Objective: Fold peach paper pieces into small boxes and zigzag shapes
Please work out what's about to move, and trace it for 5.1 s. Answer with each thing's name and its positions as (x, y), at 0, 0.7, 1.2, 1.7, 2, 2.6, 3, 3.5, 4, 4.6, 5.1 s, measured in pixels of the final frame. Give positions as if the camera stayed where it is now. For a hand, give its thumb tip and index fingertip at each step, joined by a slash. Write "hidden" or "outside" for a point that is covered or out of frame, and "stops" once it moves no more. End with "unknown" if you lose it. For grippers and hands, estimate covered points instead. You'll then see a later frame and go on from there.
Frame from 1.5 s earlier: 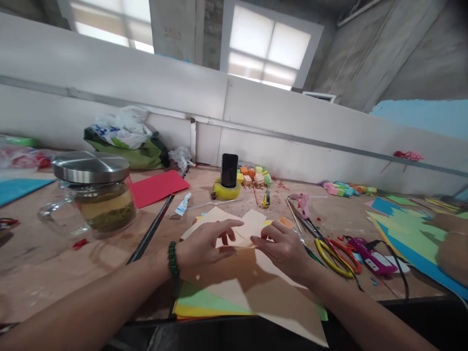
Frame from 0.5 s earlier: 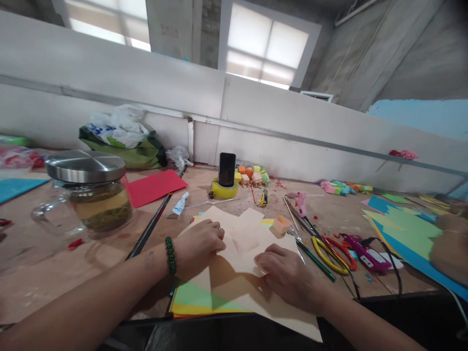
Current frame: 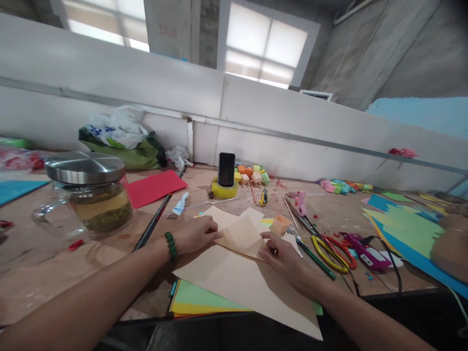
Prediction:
peach paper square: (242, 237) (244, 246) (236, 240) (246, 242) (242, 239) (245, 246) (244, 236) (243, 238) (244, 237) (249, 249) (248, 244)
left hand: (220, 233)/(210, 241) (235, 256)/(233, 261) unknown
right hand: (262, 249)/(258, 243) (257, 258)/(248, 258) (281, 271)/(268, 268) (282, 273)/(269, 274) (271, 248)/(262, 237) (277, 266)/(259, 253) (264, 244)/(260, 226) (265, 254)/(259, 254) (277, 255)/(267, 254) (270, 250)/(261, 258) (271, 256)/(260, 253)

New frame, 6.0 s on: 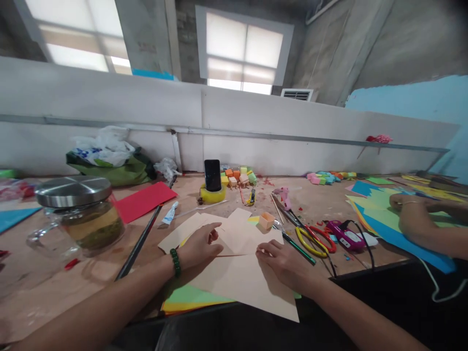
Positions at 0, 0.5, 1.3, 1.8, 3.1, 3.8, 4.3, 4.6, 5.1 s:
peach paper square: (238, 241) (230, 231) (216, 233) (216, 235) (218, 234) (220, 239) (219, 236) (221, 235) (222, 232)
left hand: (215, 249)/(222, 227) (218, 240)/(222, 246) (210, 267)/(203, 271) (210, 267)/(203, 270) (210, 271)/(210, 270) (206, 266)/(206, 272) (209, 263)/(206, 273) (217, 259)/(211, 271) (216, 253)/(212, 260)
right hand: (265, 258)/(257, 257) (244, 245)/(236, 242) (230, 244)/(235, 242) (228, 243)/(234, 243) (232, 240)/(229, 234) (242, 240)/(236, 234) (238, 251)/(225, 254) (253, 247)/(247, 251) (248, 242)/(238, 241)

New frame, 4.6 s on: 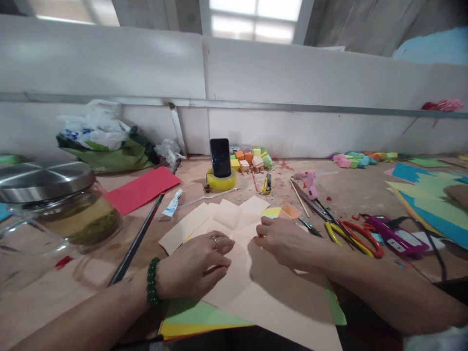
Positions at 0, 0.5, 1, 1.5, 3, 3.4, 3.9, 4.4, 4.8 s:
peach paper square: (233, 232) (233, 227) (232, 224) (232, 240) (229, 244) (229, 245) (230, 245) (231, 241) (231, 241)
left hand: (227, 265)/(220, 279) (226, 255)/(222, 262) (224, 247)/(226, 249) (220, 253)/(223, 257) (222, 282)/(221, 288) (224, 283)/(226, 289) (225, 283)/(225, 291) (232, 276)/(231, 272) (228, 266)/(229, 267)
right hand: (272, 247)/(264, 252) (266, 240)/(254, 238) (258, 238)/(261, 243) (252, 270)/(241, 274) (242, 246)/(247, 248) (243, 262)/(240, 239) (260, 241)/(249, 235) (263, 246)/(241, 242) (263, 254)/(258, 255)

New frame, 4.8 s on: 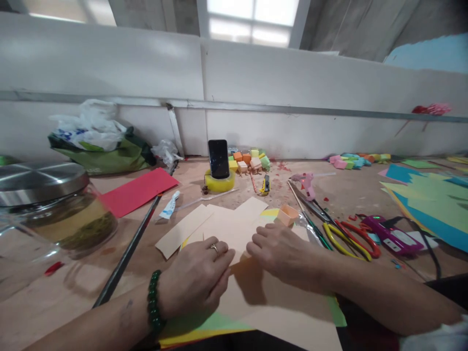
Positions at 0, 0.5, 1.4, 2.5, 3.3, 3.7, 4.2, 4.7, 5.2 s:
peach paper square: (230, 243) (234, 255) (230, 255) (230, 256) (231, 255) (234, 252) (235, 251) (235, 244) (237, 254)
left hand: (227, 269)/(229, 270) (224, 269)/(224, 275) (215, 300)/(217, 306) (218, 302)/(219, 310) (219, 299)/(217, 311) (218, 300)/(215, 312) (227, 305)/(219, 310) (226, 269)/(223, 278) (214, 263)/(218, 270)
right hand: (262, 256)/(258, 257) (251, 273)/(245, 280) (246, 258)/(248, 257) (245, 256)/(247, 257) (258, 252)/(255, 246) (266, 247)/(260, 252) (272, 253)/(273, 256) (267, 259)/(263, 259) (256, 263)/(244, 273)

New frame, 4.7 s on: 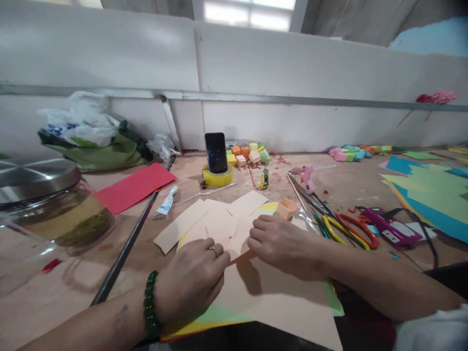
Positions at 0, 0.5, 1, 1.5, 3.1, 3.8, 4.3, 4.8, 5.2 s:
peach paper square: (233, 238) (236, 249) (229, 243) (229, 243) (229, 241) (229, 242) (230, 239) (230, 242) (232, 243)
left hand: (224, 263)/(221, 272) (212, 258)/(216, 265) (220, 284)/(222, 289) (218, 283)/(219, 291) unknown
right hand: (265, 252)/(261, 253) (254, 257)/(242, 267) (242, 250)/(246, 250) (236, 249)/(242, 246) (256, 234)/(253, 229) (271, 250)/(266, 257) (247, 236)/(249, 230) (248, 259)/(240, 228) (240, 239)/(237, 218)

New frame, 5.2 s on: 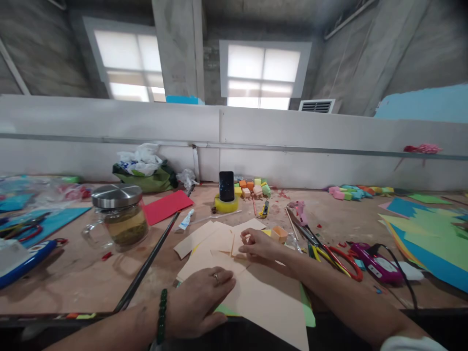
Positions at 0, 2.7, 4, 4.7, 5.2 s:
peach paper square: (233, 255) (221, 224) (224, 208) stops
right hand: (240, 254)/(239, 238) (221, 233)/(219, 211) (229, 216)/(226, 216) (227, 218)/(226, 221) (228, 215)/(230, 219)

